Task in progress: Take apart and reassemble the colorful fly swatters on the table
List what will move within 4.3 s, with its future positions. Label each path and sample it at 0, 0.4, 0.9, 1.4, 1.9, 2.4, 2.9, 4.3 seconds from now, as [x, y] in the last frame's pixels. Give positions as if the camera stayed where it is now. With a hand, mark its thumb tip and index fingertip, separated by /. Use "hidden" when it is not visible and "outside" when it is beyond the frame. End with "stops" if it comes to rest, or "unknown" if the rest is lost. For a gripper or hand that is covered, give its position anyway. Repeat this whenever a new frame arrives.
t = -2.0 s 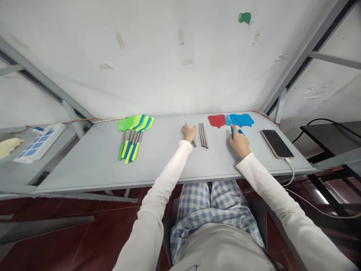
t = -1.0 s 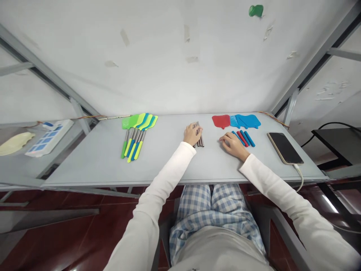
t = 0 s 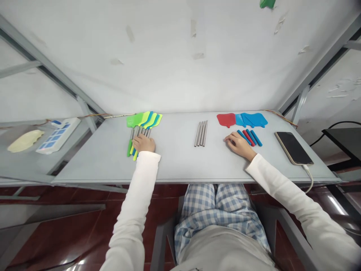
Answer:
yellow fly swatter head: [159, 119] [160, 119] [161, 120] [195, 111] [223, 107] [223, 112] [226, 112] [223, 117]
yellow handle grip: [136, 155] [157, 155] [177, 155] [191, 155] [222, 152] [220, 156] [222, 156] [211, 162]
metal telescopic rod: [148, 133] [152, 133] [158, 133] [193, 133] [220, 133] [220, 136] [222, 134] [207, 137]
metal telescopic rod: [197, 134] [197, 134] [205, 133] [211, 134] stops
metal telescopic rod: [200, 134] [200, 134] [207, 132] [214, 134] stops
metal telescopic rod: [202, 134] [202, 134] [209, 132] [216, 133] stops
metal telescopic rod: [205, 133] [205, 133] [211, 131] [217, 132] stops
left hand: [151, 139]/[144, 135] [152, 140]/[147, 136] [161, 139]/[157, 134] [196, 138]/[193, 133] [223, 122]/[223, 128] [225, 122]/[224, 128] [227, 123]/[227, 128] [208, 126]/[207, 131]
right hand: [228, 141]/[224, 141] [228, 140]/[224, 141] [204, 135]/[209, 124] [210, 120]/[204, 124] [221, 111]/[217, 122] [225, 109]/[221, 114] [231, 107]/[226, 115] [225, 115]/[229, 115]

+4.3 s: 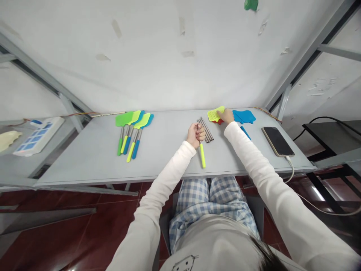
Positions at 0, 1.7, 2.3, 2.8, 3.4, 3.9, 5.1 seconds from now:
yellow fly swatter head: [215, 114] [217, 112] [217, 111] [212, 113] [210, 116] [207, 116] [207, 116]
yellow handle grip: [202, 157] [225, 130] [214, 134] [214, 134] [214, 134] [218, 133] [233, 133]
metal telescopic rod: [199, 134] [189, 137] [203, 133] [202, 132] [199, 134] [189, 133] [194, 131]
metal telescopic rod: [200, 129] [200, 129] [207, 135] [204, 135] [202, 136] [192, 135] [197, 131]
metal telescopic rod: [205, 132] [205, 132] [209, 135] [206, 135] [204, 136] [195, 135] [199, 132]
metal telescopic rod: [206, 131] [206, 131] [210, 134] [208, 135] [206, 135] [197, 135] [202, 131]
metal telescopic rod: [208, 129] [208, 129] [212, 133] [209, 134] [207, 134] [199, 135] [204, 131]
left hand: [200, 123]/[198, 128] [195, 119]/[192, 117] [204, 126]/[200, 120] [209, 130]/[205, 122] [208, 130]/[207, 128] [198, 131]/[200, 129] [139, 138]/[134, 136]
right hand: [217, 112]/[221, 112] [224, 132]/[228, 134] [216, 121]/[220, 113] [216, 118]/[214, 118] [213, 122]/[211, 120] [217, 134]/[215, 130] [213, 125]/[211, 125]

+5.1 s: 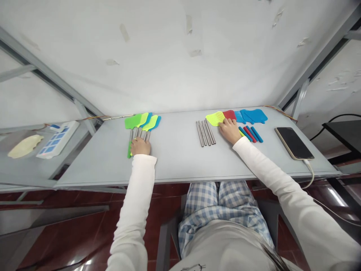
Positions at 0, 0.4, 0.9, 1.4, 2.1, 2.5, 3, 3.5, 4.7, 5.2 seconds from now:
yellow fly swatter head: [151, 122] [155, 121] [201, 104] [225, 105] [218, 101] [217, 107] [211, 105] [211, 106] [215, 102] [218, 105]
yellow handle grip: hidden hidden [199, 150] [219, 150] [210, 148] [211, 154] [217, 151] [217, 151] [211, 162] [222, 164]
metal telescopic rod: [143, 135] [150, 134] [200, 128] [222, 131] [214, 126] [214, 132] [215, 130] [215, 128] [213, 133] [221, 135]
left hand: [148, 141]/[143, 139] [152, 139]/[147, 140] [204, 128]/[199, 125] [225, 119]/[225, 124] [217, 116]/[216, 122] [219, 117]/[218, 122] [214, 115]/[216, 119] [216, 116]/[216, 120] [215, 123]/[216, 127] [223, 115]/[222, 118]
right hand: [221, 126]/[219, 125] [215, 128]/[214, 128] [211, 126]/[207, 126] [224, 112]/[223, 118] [222, 98]/[220, 109] [221, 103]/[220, 113] [217, 96]/[215, 107] [218, 98]/[218, 109] [223, 96]/[220, 105] [225, 98]/[222, 106]

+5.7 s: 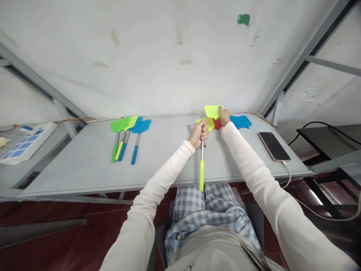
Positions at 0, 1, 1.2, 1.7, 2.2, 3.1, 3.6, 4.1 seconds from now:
yellow fly swatter head: [213, 111] [208, 123] stops
yellow handle grip: [201, 175] [214, 130] [211, 128] [201, 131] [213, 126] [220, 134] [224, 139] [224, 139]
metal telescopic rod: [202, 143] [190, 122] [193, 119] [184, 128] [163, 119] [190, 135] stops
left hand: [208, 119]/[206, 126] [172, 111]/[182, 117] [182, 111]/[195, 112] [180, 117]/[181, 127] [148, 108]/[149, 118] [189, 133]/[189, 126] [188, 137]/[193, 133] [145, 140]/[140, 136]
right hand: [222, 105]/[220, 110] [212, 122]/[215, 134] [210, 120]/[212, 133] [201, 125]/[202, 135] [205, 122]/[208, 126] [219, 132]/[220, 130] [202, 134]/[200, 133] [206, 134]/[202, 133]

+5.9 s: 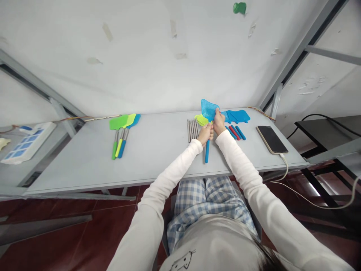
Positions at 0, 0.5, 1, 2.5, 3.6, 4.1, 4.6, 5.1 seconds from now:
blue fly swatter head: [209, 110] [233, 105] hidden [239, 116] stops
blue handle grip: [207, 151] [197, 160] [203, 158] [197, 124] [193, 123] [239, 128] stops
metal telescopic rod: [209, 132] [199, 135] [191, 137] [181, 120] [180, 117] [164, 128] [174, 131] [184, 133]
left hand: [213, 121]/[211, 128] [201, 118]/[198, 132] [187, 124]/[189, 129] [175, 111]/[172, 119] [180, 109]/[177, 117] [152, 109]/[150, 117] [166, 111]/[168, 118] [182, 116]/[181, 119]

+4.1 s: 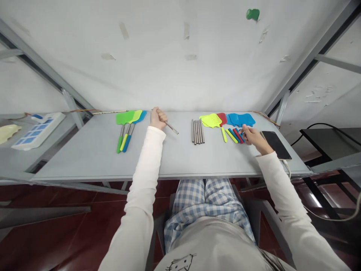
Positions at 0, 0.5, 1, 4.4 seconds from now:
metal telescopic rod: [169, 126] [178, 130] [188, 133] [190, 128]
blue fly swatter: [131, 129] [131, 129] [131, 129] [209, 124]
left hand: [159, 107]/[156, 115] [172, 110]/[174, 117] [187, 116]/[186, 119] [214, 120]/[214, 126]
right hand: [241, 125]/[240, 134] [246, 132]/[250, 129] [205, 132]/[204, 131] [225, 97]/[221, 102]

